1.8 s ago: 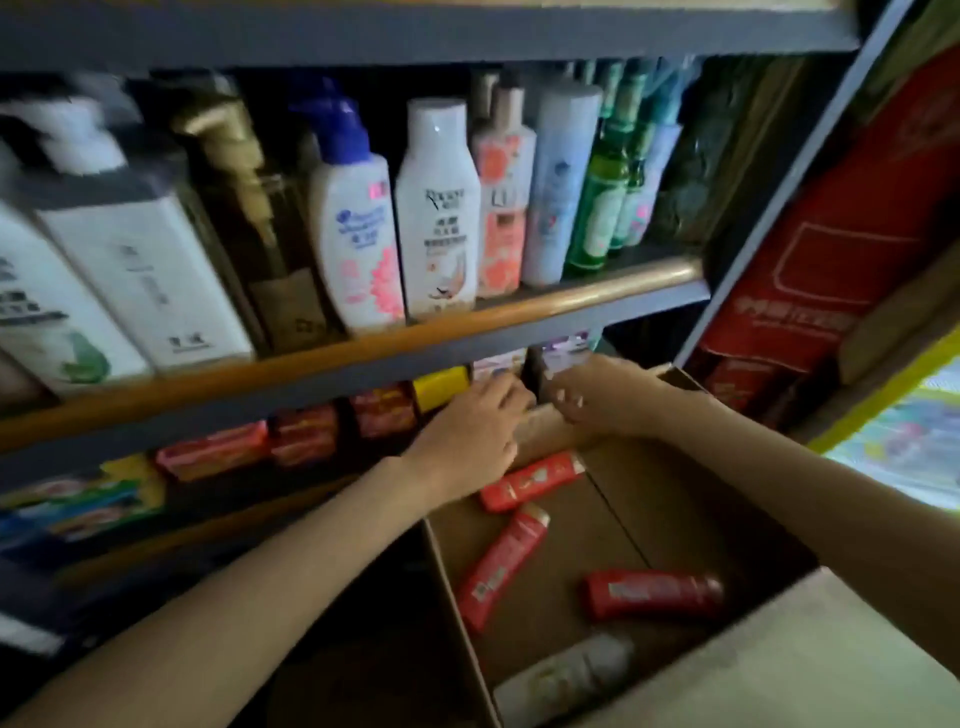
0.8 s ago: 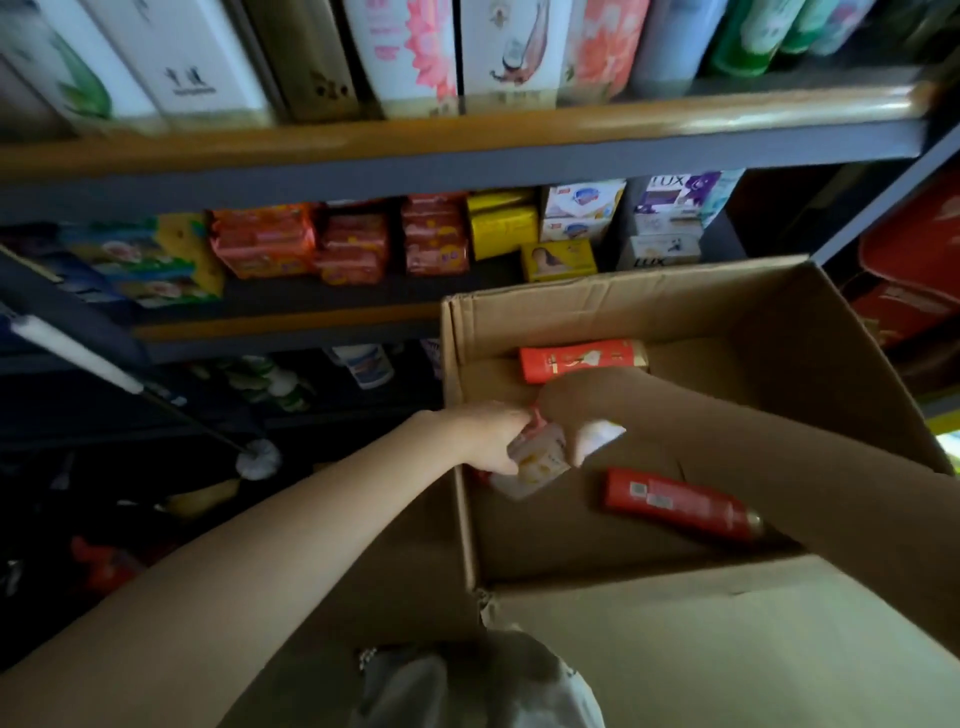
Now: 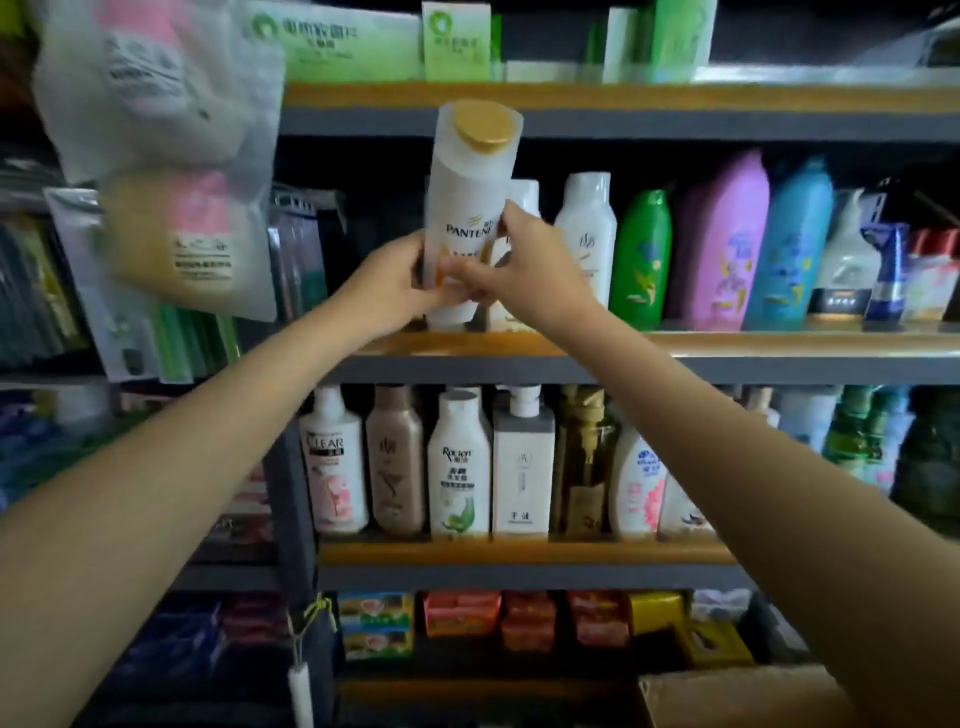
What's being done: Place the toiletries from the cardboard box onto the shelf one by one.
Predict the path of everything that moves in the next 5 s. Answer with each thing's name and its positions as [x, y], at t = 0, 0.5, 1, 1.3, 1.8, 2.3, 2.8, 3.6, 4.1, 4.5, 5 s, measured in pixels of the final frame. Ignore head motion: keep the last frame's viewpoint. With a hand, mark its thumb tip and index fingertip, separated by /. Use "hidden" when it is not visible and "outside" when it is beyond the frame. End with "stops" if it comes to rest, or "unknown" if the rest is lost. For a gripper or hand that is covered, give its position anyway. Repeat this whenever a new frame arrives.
white Pantene bottle with gold cap: [466, 213] [442, 247] [436, 247] [437, 248] [442, 230] stops
red shampoo bottle with gold cap: outside outside outside outside outside outside outside [636, 562] [374, 349] [365, 208] [346, 232]
left hand: [475, 290]/[476, 248] [449, 291]/[439, 266] [431, 272]/[419, 262] [431, 284]/[418, 269] [475, 294]/[476, 258] [787, 611]/[794, 591] outside [642, 608]/[633, 567] [434, 401]/[437, 371] [358, 270]/[354, 246] [356, 271]/[350, 267]
right hand: [437, 261]/[469, 236] [429, 272]/[458, 250] [439, 269]/[438, 294] [441, 280]/[449, 281] [491, 283]/[490, 287] [807, 638]/[798, 638] outside [648, 509]/[667, 524] [364, 326]/[395, 341] [334, 241]/[384, 202] [341, 247]/[380, 241]

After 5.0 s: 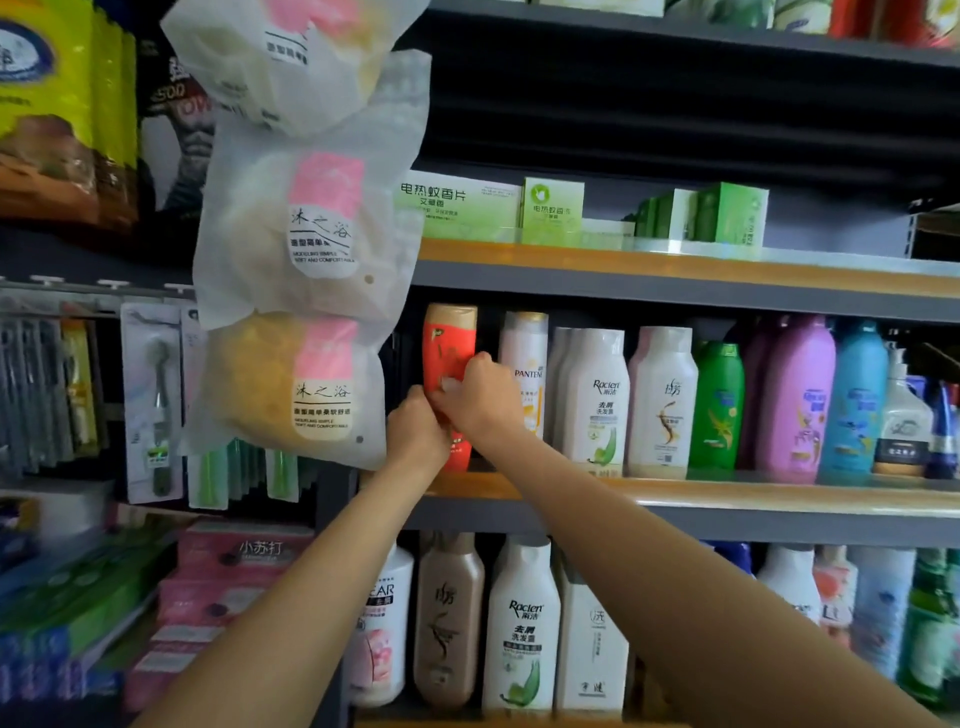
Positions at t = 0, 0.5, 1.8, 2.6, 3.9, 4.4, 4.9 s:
red shampoo bottle with gold cap: [447, 375] [458, 375] [533, 405] stops
red shampoo bottle with gold cap: outside outside outside outside [590, 336] [465, 374] [456, 379]
left hand: [443, 409]/[432, 402] [434, 411]/[431, 412] [649, 562]/[663, 515] outside [586, 444]/[577, 391] [463, 426]/[449, 402] [460, 430]/[440, 407]
right hand: [431, 385]/[465, 378] [467, 413]/[476, 407] [698, 553]/[667, 531] outside [552, 401]/[619, 375] [444, 399]/[487, 389] [469, 412]/[477, 394]

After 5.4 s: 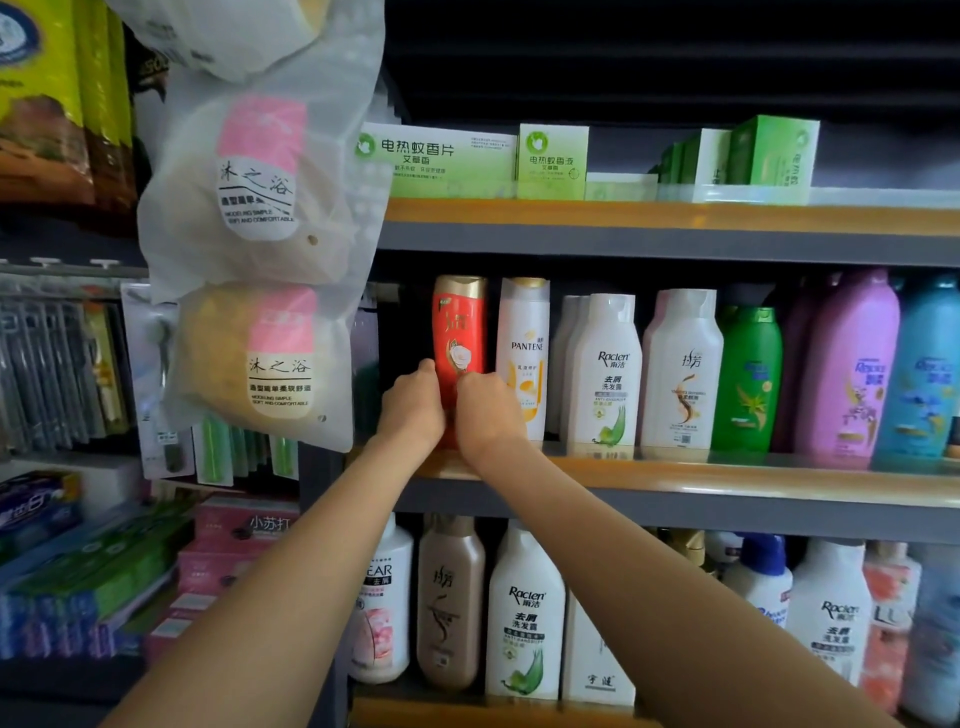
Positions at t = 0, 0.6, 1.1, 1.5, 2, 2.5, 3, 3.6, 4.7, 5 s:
red shampoo bottle with gold cap: outside outside outside outside outside outside [630, 466] [457, 356] [447, 353] [446, 354]
left hand: [437, 384]/[434, 378] [521, 426]/[528, 385] outside outside outside [829, 664]/outside [640, 443]/[655, 448] [478, 369]/[471, 364] [449, 390]/[442, 378] [442, 396]/[430, 379]
right hand: [475, 398]/[464, 391] [546, 413]/[530, 404] outside outside outside outside/[796, 629] [644, 557]/[678, 479] [477, 426]/[502, 380] [466, 402]/[464, 356] [461, 405]/[478, 367]

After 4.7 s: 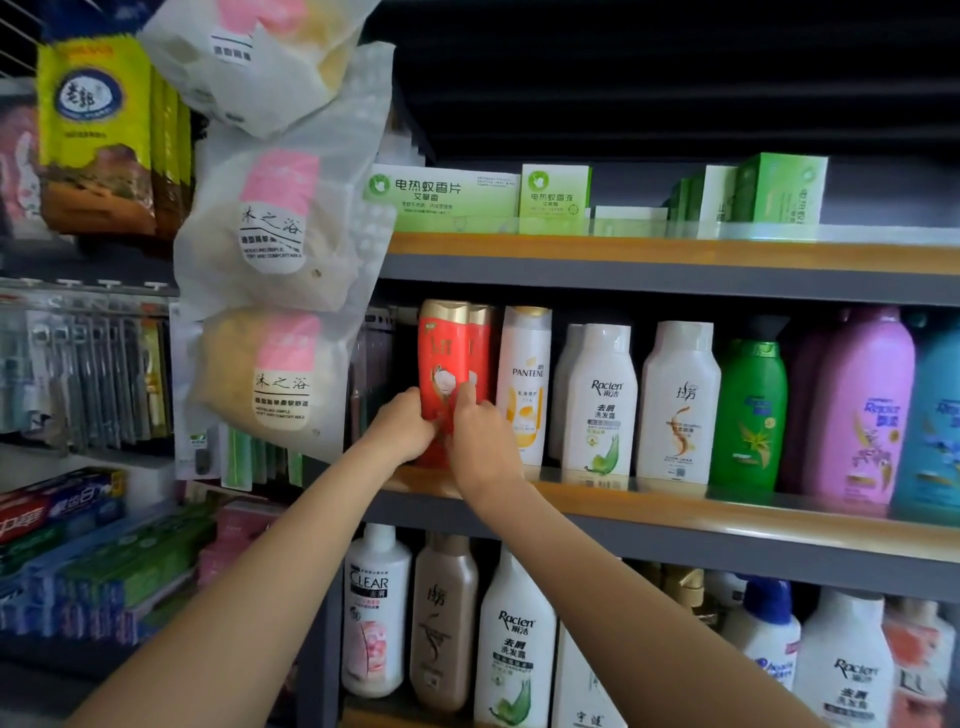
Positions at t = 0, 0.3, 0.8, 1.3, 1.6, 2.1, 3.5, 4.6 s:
left hand: [448, 411]/[444, 399] [442, 417]/[433, 400] [435, 413]/[417, 353] [445, 398]/[434, 341] [452, 418]/[408, 344] [454, 430]/[428, 363] [481, 415]/[419, 348] [478, 425]/[421, 351]
right hand: [462, 423]/[463, 379] [459, 426]/[479, 390] [451, 432]/[485, 377] [449, 430]/[489, 374] [453, 429]/[493, 379] [459, 425]/[500, 383] [506, 438]/[553, 384] [480, 446]/[534, 409]

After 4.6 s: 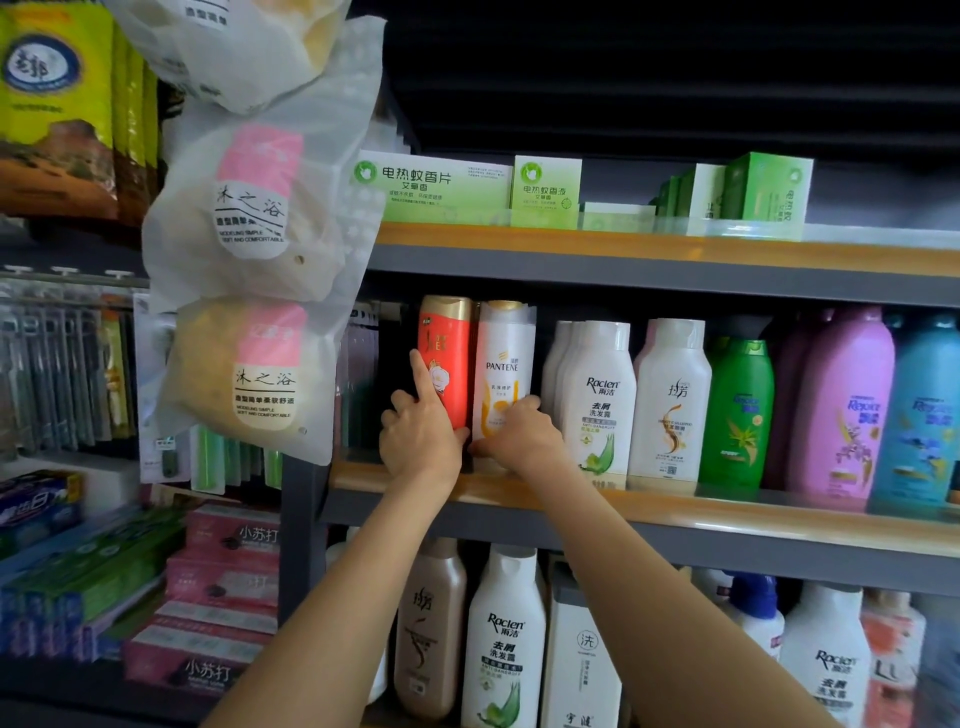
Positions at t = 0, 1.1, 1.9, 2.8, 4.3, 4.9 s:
white Rocien bottle with green leaf: [597, 402] [594, 404] [578, 400] [571, 401] [573, 399] [579, 396]
left hand: [468, 423]/[408, 347] [587, 439]/[558, 430] [566, 438]/[552, 427] [550, 436]/[540, 424] [552, 444]/[541, 430] [628, 439]/[628, 398]
right hand: [470, 445]/[524, 407] [627, 438]/[634, 436] [577, 451]/[596, 446] [541, 454]/[598, 421] [593, 447]/[595, 434] [679, 445]/[719, 429]

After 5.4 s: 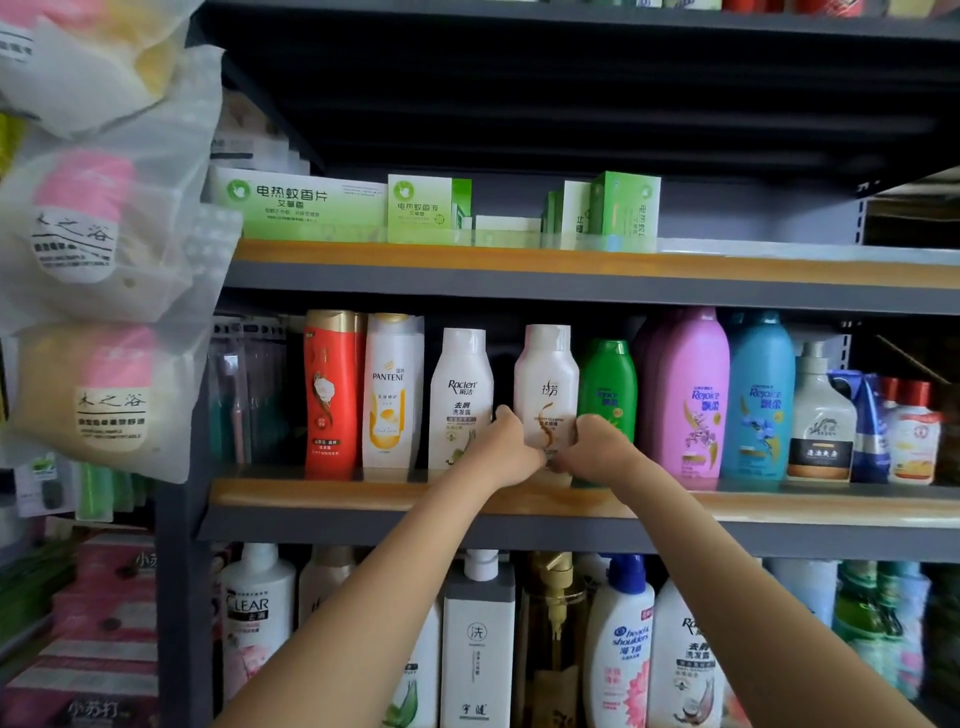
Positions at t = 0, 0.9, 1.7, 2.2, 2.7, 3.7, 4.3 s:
white bottle with orange swirl: [546, 401] [540, 401] [537, 402] [559, 403] [557, 402] [549, 381] [518, 392]
left hand: [544, 451]/[516, 425] [538, 439]/[530, 421] [525, 436]/[525, 421] [547, 443]/[548, 421] [559, 440]/[555, 414] [567, 401]/[552, 361] [564, 422]/[525, 377]
right hand: [557, 455]/[565, 451] [520, 462]/[541, 428] [517, 461]/[535, 436] [549, 454]/[570, 435] [546, 459]/[562, 440] [531, 430]/[537, 371] [515, 445]/[513, 374]

